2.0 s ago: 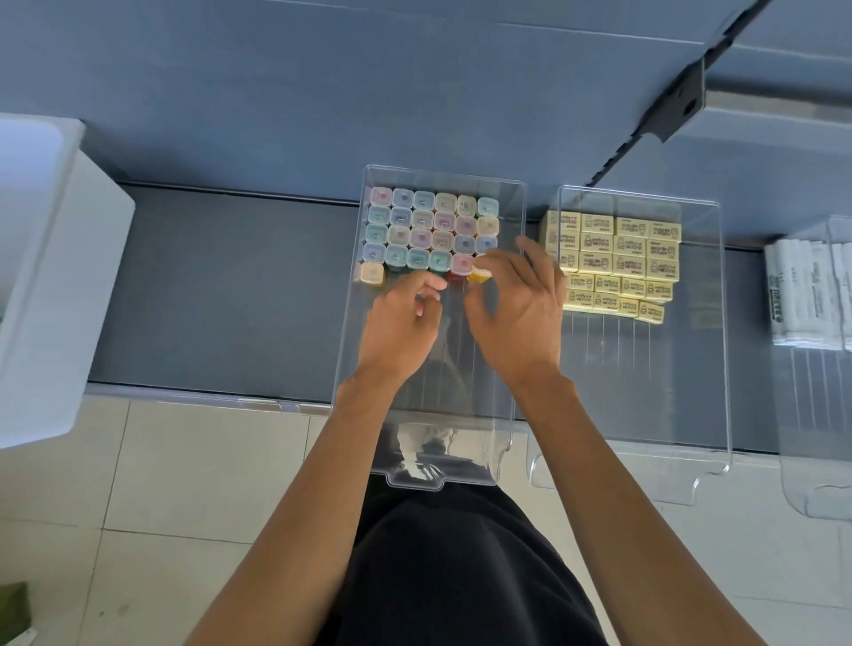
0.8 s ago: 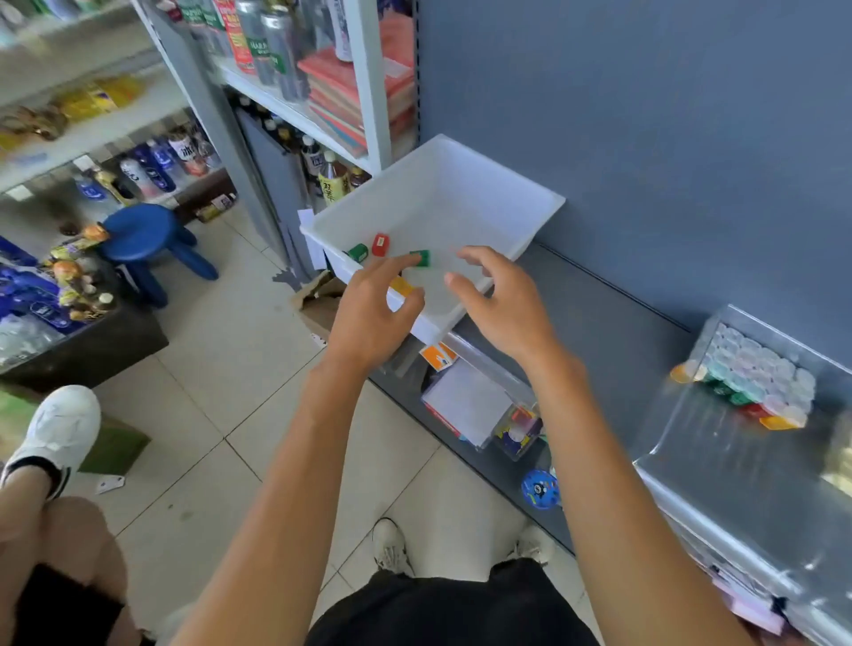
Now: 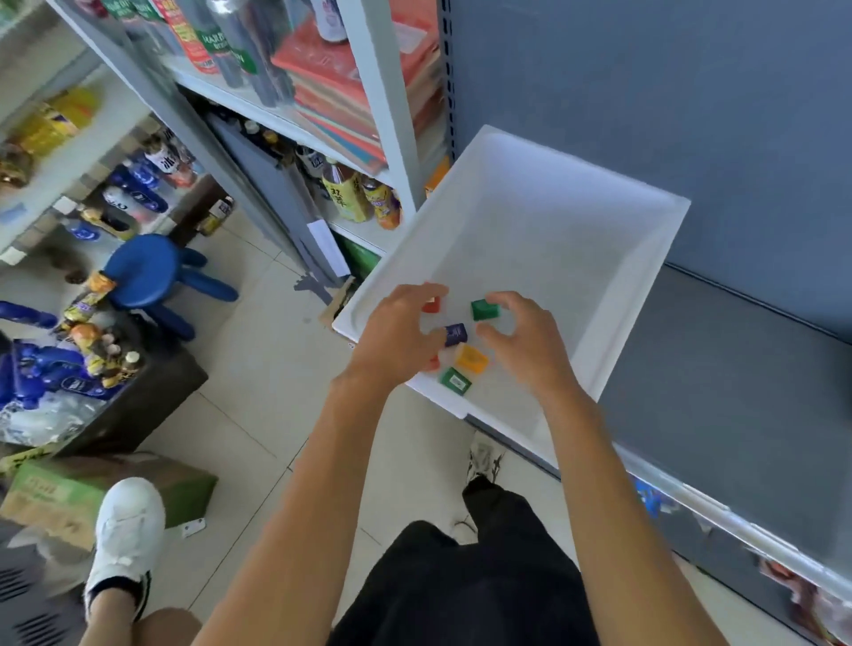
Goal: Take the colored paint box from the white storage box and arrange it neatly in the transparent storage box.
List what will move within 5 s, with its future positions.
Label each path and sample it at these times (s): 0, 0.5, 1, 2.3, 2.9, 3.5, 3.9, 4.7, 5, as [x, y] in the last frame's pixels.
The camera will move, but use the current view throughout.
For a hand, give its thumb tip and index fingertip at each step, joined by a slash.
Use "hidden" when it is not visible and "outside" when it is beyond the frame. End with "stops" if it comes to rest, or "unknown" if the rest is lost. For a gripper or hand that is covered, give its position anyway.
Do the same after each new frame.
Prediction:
red paint box: [431, 305] [431, 305] [455, 318] [492, 328] [482, 307] [473, 289] [513, 270] [520, 264] [520, 264]
red paint box: [434, 362] [434, 362] [434, 362] [463, 377] [464, 377] [468, 360] [493, 341] [503, 332] [502, 333]
green paint box: [485, 309] [485, 309] [485, 309] [485, 309] [500, 349] [492, 329] [504, 310] [510, 302] [505, 299]
dark blue paint box: [455, 334] [455, 334] [455, 334] [473, 351] [481, 354] [482, 348] [496, 325] [507, 320] [505, 318]
dark blue paint box: [407, 343] [407, 343] [407, 343] [453, 353] hidden hidden hidden hidden hidden
green paint box: [391, 334] [391, 334] [391, 334] [451, 342] hidden hidden hidden hidden hidden
left hand: [435, 327]/[443, 284] [444, 314]/[468, 282] [452, 327]/[471, 330] [462, 381]/[503, 321] [498, 363]/[510, 331] [469, 380]/[519, 323] [491, 358]/[521, 301] [509, 328]/[529, 293] [510, 333]/[523, 294]
right hand: [479, 325]/[484, 298] [480, 295]/[479, 291] [515, 308]/[508, 309] [525, 290]/[509, 300] [525, 324]/[536, 314] [539, 304]/[521, 311] [549, 308]/[528, 319] [545, 302]/[530, 322] [544, 303]/[522, 321]

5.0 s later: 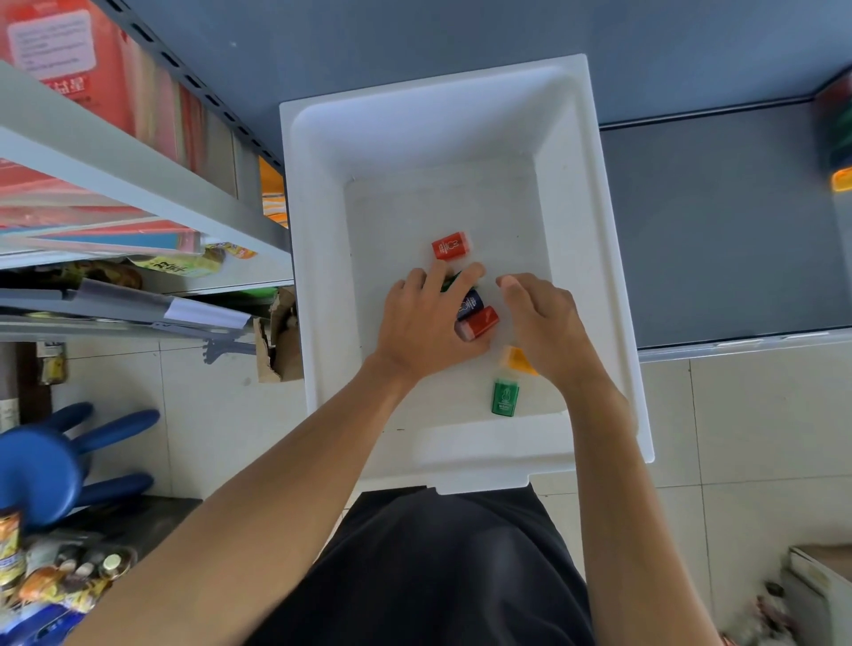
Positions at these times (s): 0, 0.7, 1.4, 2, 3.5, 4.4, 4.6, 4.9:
red paint box: [451, 246] [451, 246] [457, 244] hidden [463, 228] outside outside outside
red paint box: [478, 322] [475, 303] [520, 206] [520, 206] [492, 240] outside outside outside
green paint box: [451, 280] [440, 272] [448, 258] [471, 236] [436, 225] outside outside outside
green paint box: hidden hidden hidden hidden hidden [847, 507] outside outside
dark blue paint box: [467, 302] [463, 281] [743, 113] stops
left hand: [490, 322]/[472, 271] [476, 300]/[462, 253] [462, 261]/[445, 231] [485, 231]/[464, 222] [483, 236]/[467, 238] outside outside outside
right hand: [511, 279]/[497, 307] [511, 289]/[499, 279] [508, 300]/[499, 283] [508, 287]/[498, 273] [521, 270]/[501, 266] outside outside outside

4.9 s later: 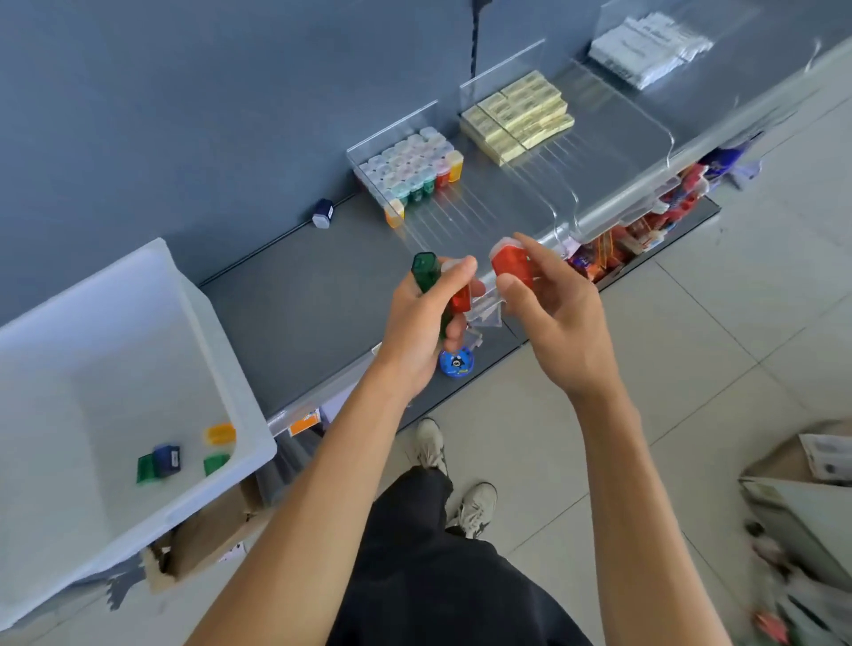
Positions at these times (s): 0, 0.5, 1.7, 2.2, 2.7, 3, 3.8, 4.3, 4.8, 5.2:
red paint box: [462, 297] [434, 208] [391, 202] [386, 207] [389, 203] [415, 187] [434, 158] [440, 162] [426, 185] [420, 185]
red paint box: [511, 264] [484, 180] [432, 190] [410, 198] stops
green paint box: [426, 270] [405, 195] [361, 202] [356, 208] [359, 205] [387, 188] [390, 180] [377, 170] [356, 193] [358, 196]
green paint box: [446, 320] hidden hidden hidden hidden hidden [425, 207] hidden hidden hidden
left hand: [470, 264]/[469, 285] [432, 187]/[434, 202] [373, 185]/[383, 202] [370, 196]/[380, 203] [371, 189]/[379, 198] [399, 178]/[404, 187] [402, 168]/[416, 177] [386, 160]/[405, 173] [362, 182]/[377, 205] [364, 187]/[379, 209]
right hand: [503, 273]/[505, 238] [485, 179]/[486, 175] [431, 195]/[437, 181] [415, 202]/[409, 189] [431, 196]/[414, 183] [430, 170]/[419, 167] [443, 157]/[428, 146] [436, 175]/[440, 163] [434, 196]/[430, 185] [429, 192]/[433, 187]

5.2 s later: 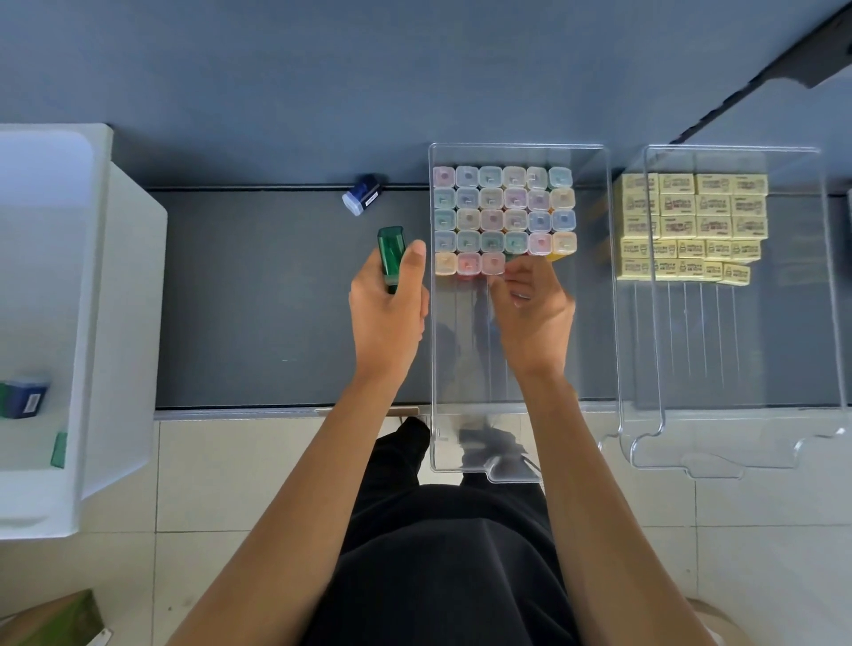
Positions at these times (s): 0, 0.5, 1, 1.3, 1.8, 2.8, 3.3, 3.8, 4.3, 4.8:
green paint box: [391, 253] [515, 291] [545, 297] [549, 300] [523, 280] [519, 263] stops
green paint box: hidden [483, 318] [486, 310] [496, 302] [478, 266] [498, 295] [521, 297] [526, 286] [543, 282] [543, 266]
left hand: [409, 244]/[415, 275] [523, 308]/[499, 289] [529, 281]/[527, 277] [546, 285]/[542, 266] [492, 272]/[502, 244] [508, 263]/[518, 287] [503, 274]/[524, 280] [506, 282]/[518, 277] [518, 290]/[524, 279] [491, 270]/[512, 269]
right hand: [498, 276]/[508, 271] [558, 279]/[520, 296] [568, 302]/[555, 284] [556, 303]/[560, 296] [526, 288]/[540, 270] [549, 296]/[536, 279] [529, 319]/[535, 292] [550, 285]/[555, 273] [557, 281]/[558, 267] [539, 278]/[546, 261]

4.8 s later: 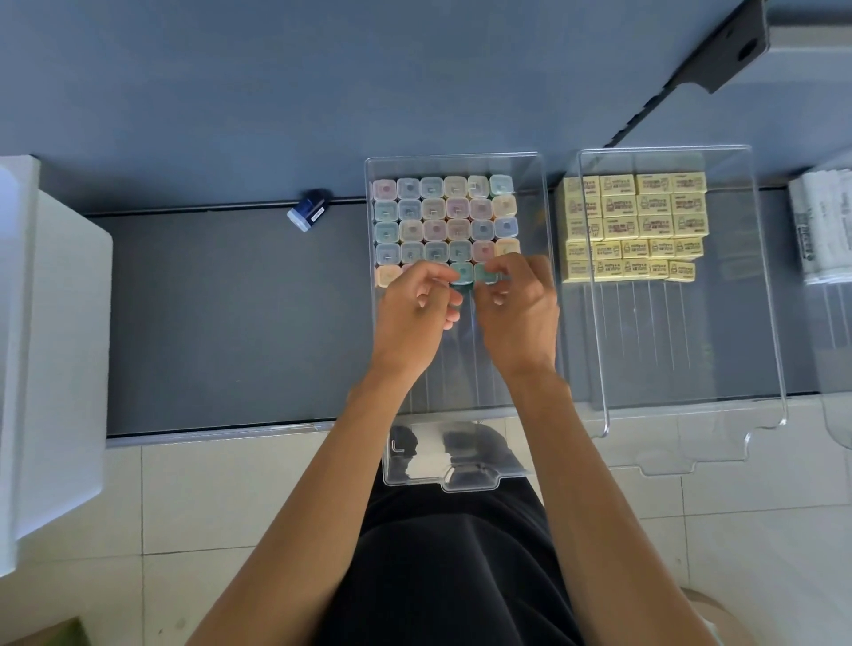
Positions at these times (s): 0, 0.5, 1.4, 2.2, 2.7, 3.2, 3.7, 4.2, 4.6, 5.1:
dark blue paint box: [307, 210] [307, 210] [307, 210] [298, 201] [197, 274] outside outside outside outside outside
left hand: [432, 281]/[453, 278] [448, 292]/[472, 286] [273, 310]/[256, 257] [301, 212]/[294, 195] [173, 268]/[189, 269] outside outside outside outside outside
right hand: [484, 286]/[489, 269] [488, 301]/[493, 275] [336, 278]/[341, 243] [331, 226]/[333, 211] [265, 273]/[264, 251] [56, 481]/[31, 471] outside outside outside outside

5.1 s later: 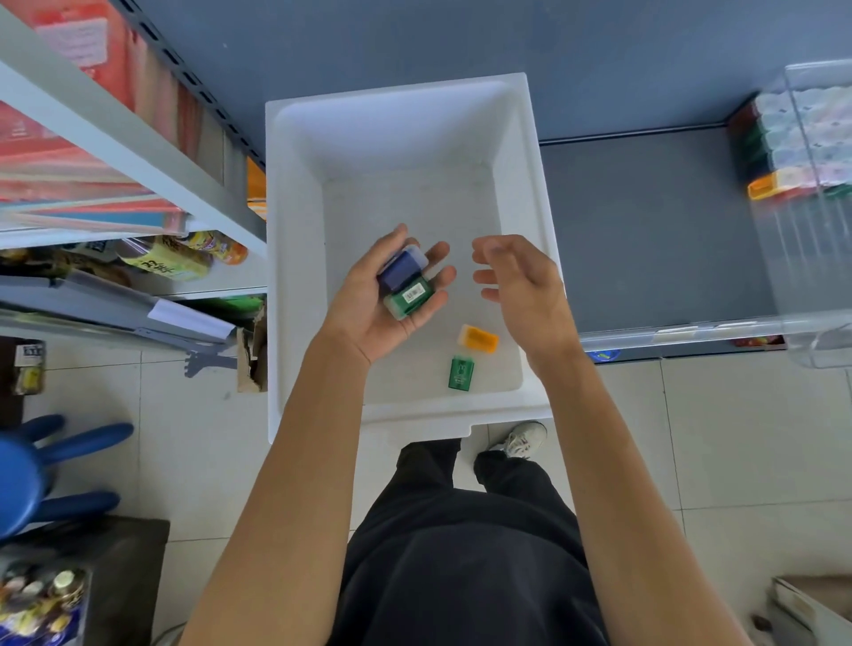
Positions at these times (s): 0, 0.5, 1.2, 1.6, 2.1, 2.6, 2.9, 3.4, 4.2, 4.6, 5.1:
dark blue paint box: [398, 262] [466, 333] [451, 332] [452, 335] [463, 333] [470, 327] [471, 315] [450, 300] [422, 319] [418, 292] [430, 282]
dark blue paint box: [403, 276] hidden hidden hidden hidden hidden hidden [424, 363] hidden hidden hidden
green paint box: [410, 297] hidden hidden hidden hidden hidden hidden hidden [403, 364] [411, 339] hidden
green paint box: [461, 373] [461, 373] [461, 373] [461, 373] [461, 373] [465, 365] [468, 361] [462, 342] [439, 361] [444, 330] [446, 308]
yellow paint box: [479, 340] [479, 340] [479, 340] [479, 340] [479, 340] [485, 331] [489, 326] [472, 307] [464, 343] [460, 305] [451, 270]
left hand: [417, 233]/[423, 249] [500, 363]/[461, 338] [466, 362]/[446, 339] [471, 350]/[450, 345] [480, 357]/[453, 339] [475, 341]/[478, 331] [468, 316]/[476, 318] [479, 306]/[463, 306] [464, 340]/[455, 346] [460, 301]/[453, 308] [451, 285]/[449, 254]
right hand: [495, 243]/[472, 245] [501, 251]/[479, 250] [508, 275]/[487, 270] [510, 287]/[490, 278] [501, 278]/[482, 269] [484, 313]/[493, 269] [479, 319]/[492, 283] [492, 307]/[492, 282] [489, 302]/[482, 280] [478, 305]/[476, 287] [474, 298]/[470, 281]

